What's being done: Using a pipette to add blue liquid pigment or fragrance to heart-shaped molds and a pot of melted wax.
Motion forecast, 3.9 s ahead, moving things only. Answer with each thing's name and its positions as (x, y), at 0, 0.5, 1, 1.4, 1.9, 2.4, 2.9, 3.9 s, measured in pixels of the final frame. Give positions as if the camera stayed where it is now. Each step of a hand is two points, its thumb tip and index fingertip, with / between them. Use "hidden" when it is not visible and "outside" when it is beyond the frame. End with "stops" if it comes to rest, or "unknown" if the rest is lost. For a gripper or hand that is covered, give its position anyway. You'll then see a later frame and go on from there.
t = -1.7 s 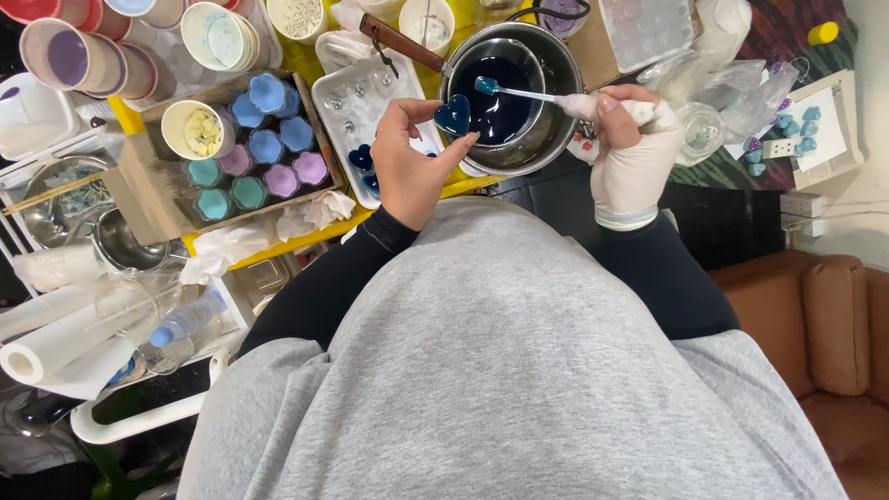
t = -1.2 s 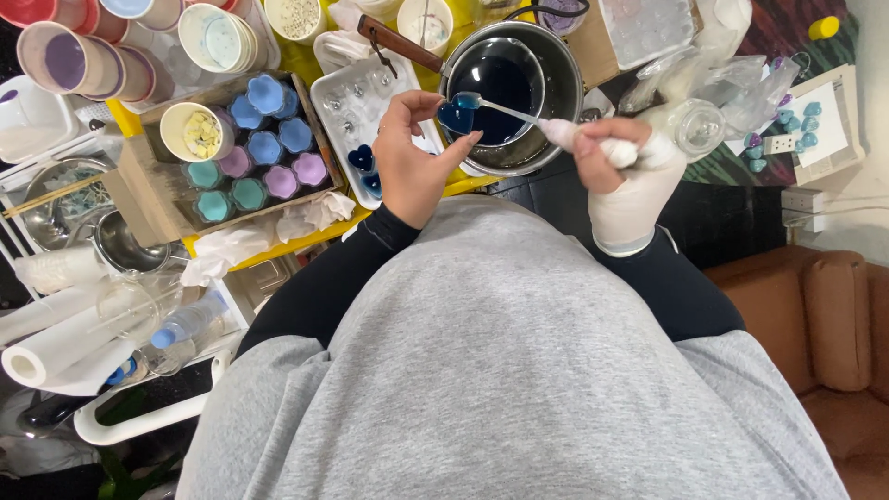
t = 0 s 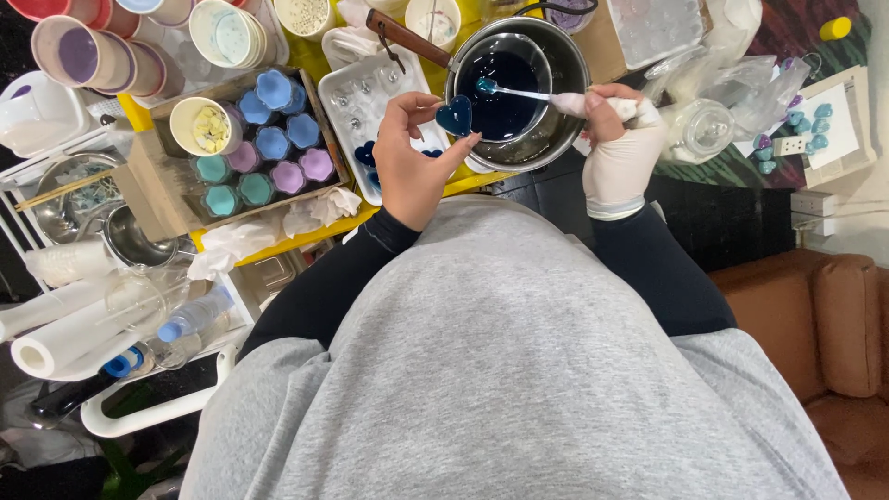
long metal spoon with wrapped handle: (556, 99) (557, 112) (527, 145) (558, 108) (549, 101) (562, 111) (534, 140) (546, 94)
right hand: (595, 100)/(596, 92) (604, 113)/(603, 104) (548, 178)/(552, 179) (587, 132)/(593, 131) (586, 99)/(586, 91) (612, 113)/(614, 103) (560, 168)/(562, 163) (585, 91)/(588, 81)

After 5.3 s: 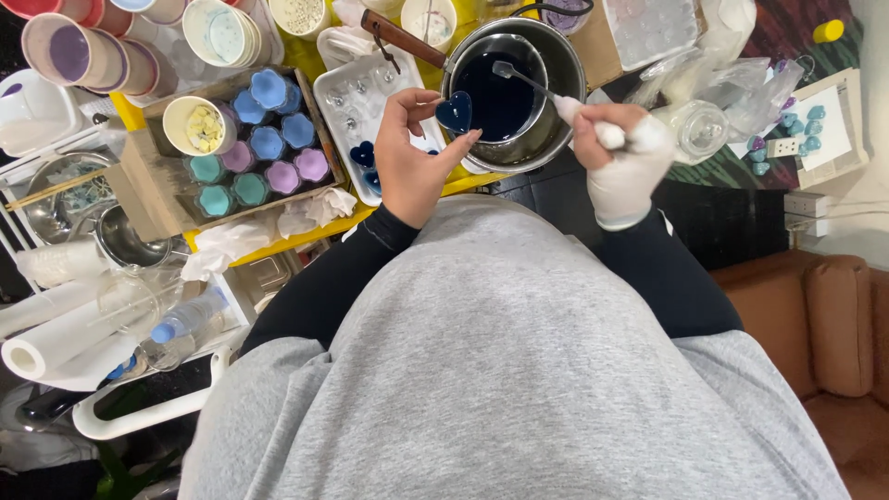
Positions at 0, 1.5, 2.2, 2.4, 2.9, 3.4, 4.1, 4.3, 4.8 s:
long metal spoon with wrapped handle: (558, 101) (528, 142) (543, 99) (544, 100) (562, 106) (530, 144) (549, 95) (553, 96) (568, 102)
right hand: (575, 118)/(584, 112) (556, 175)/(556, 176) (564, 106)/(566, 100) (581, 97)/(581, 87) (610, 107)/(611, 95) (550, 172)/(556, 171) (573, 99)/(574, 93) (592, 91)/(590, 82) (619, 103)/(620, 94)

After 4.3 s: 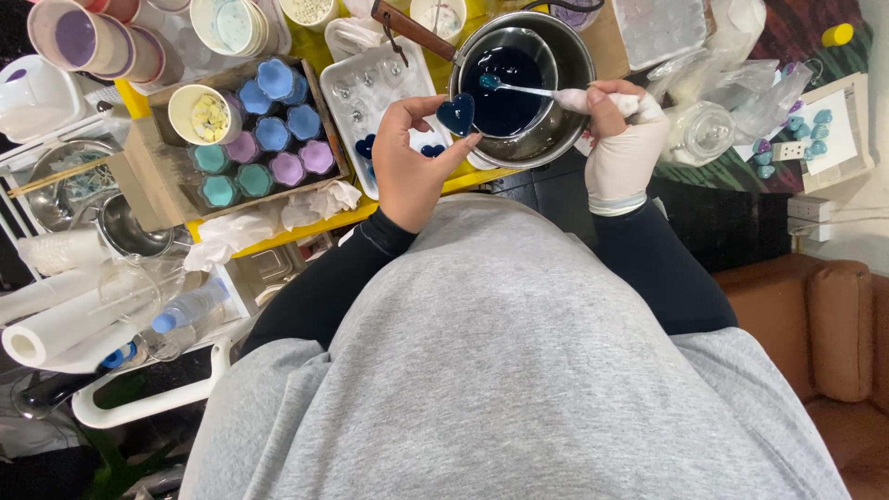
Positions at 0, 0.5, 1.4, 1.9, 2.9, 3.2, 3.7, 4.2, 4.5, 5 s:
long metal spoon with wrapped handle: (558, 96) (574, 103) (538, 150) (533, 150) (523, 166) (542, 146) (535, 150) (529, 150) (540, 152) (537, 153)
right hand: (598, 92)/(596, 83) (625, 105)/(627, 96) (564, 180)/(561, 186) (554, 184)/(547, 189) (539, 205)/(534, 208) (570, 181)/(560, 186) (561, 177)/(557, 185) (553, 181)/(548, 186) (565, 180)/(568, 184) (560, 182)/(564, 180)

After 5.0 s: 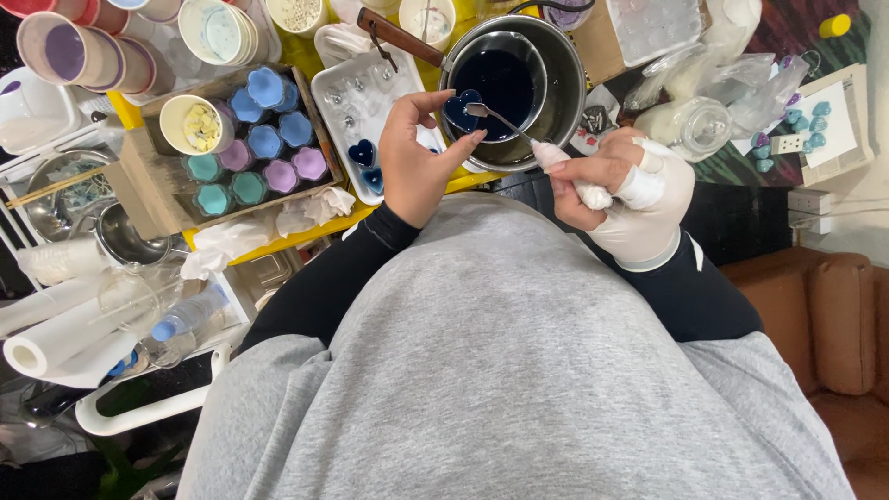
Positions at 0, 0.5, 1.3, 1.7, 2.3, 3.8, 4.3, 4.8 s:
long metal spoon with wrapped handle: (536, 146) (550, 137) (553, 92) (569, 90) (559, 120) (560, 87) (563, 105) (535, 140)
right hand: (560, 175)/(564, 172) (573, 170)/(581, 169) (598, 79)/(592, 77) (622, 83)/(616, 79) (610, 121)/(608, 119) (614, 75)/(606, 70) (621, 98)/(616, 95) (566, 165)/(567, 174)

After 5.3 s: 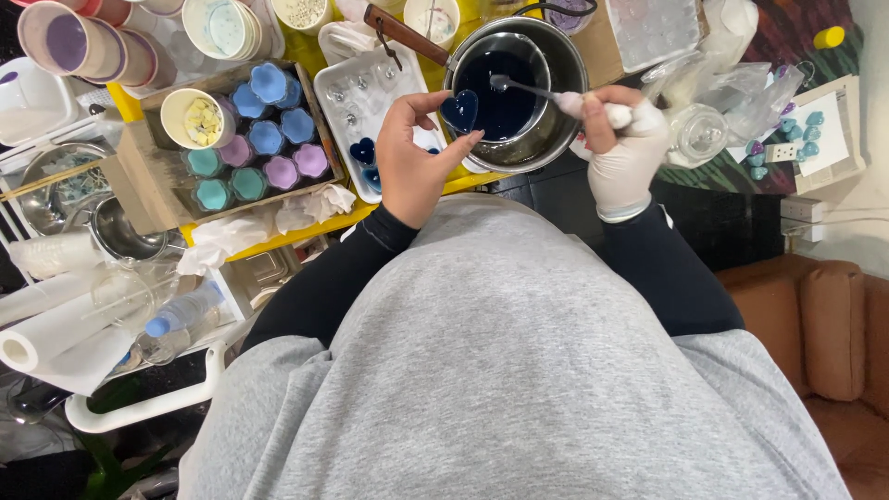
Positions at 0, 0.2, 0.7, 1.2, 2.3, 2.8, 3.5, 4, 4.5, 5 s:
long metal spoon with wrapped handle: (557, 99) (552, 97) (575, 92) (553, 122) (554, 97) (570, 111) (549, 142) (582, 99) (556, 80) (577, 68)
right hand: (591, 102)/(588, 97) (589, 89)/(587, 86) (630, 85)/(619, 106) (598, 133)/(597, 131) (602, 90)/(598, 86) (627, 108)/(620, 103) (571, 172)/(576, 181) (600, 128)/(612, 119) (563, 125)/(566, 104) (582, 121)/(613, 79)

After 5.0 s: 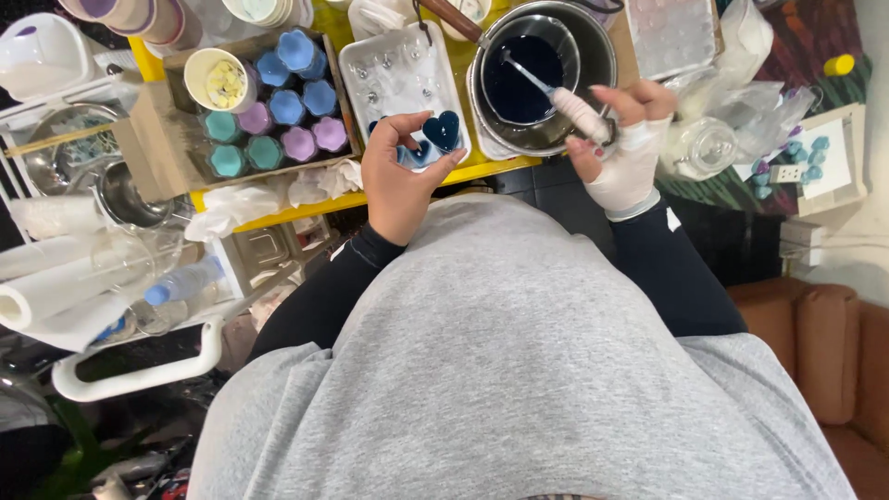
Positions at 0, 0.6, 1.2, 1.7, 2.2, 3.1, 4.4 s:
heart-shaped mold with blue wax: (442, 131) (444, 136) (434, 139) (431, 142) (427, 144) stops
long metal spoon with wrapped handle: (556, 96) (591, 82) (591, 82) (591, 82) (586, 92) (619, 84) (606, 130)
left hand: (459, 155)/(427, 118) (460, 165)/(429, 124) (445, 165)/(417, 125) (440, 169)/(416, 128) (443, 171)/(414, 132) (444, 176)/(415, 137) (443, 177)/(412, 140)
right hand: (571, 138)/(598, 96) (511, 167)/(525, 138) (430, 178)/(447, 114) (423, 174)/(440, 113) (617, 127)/(632, 108) (667, 105)/(679, 94) (704, 135)/(686, 134)

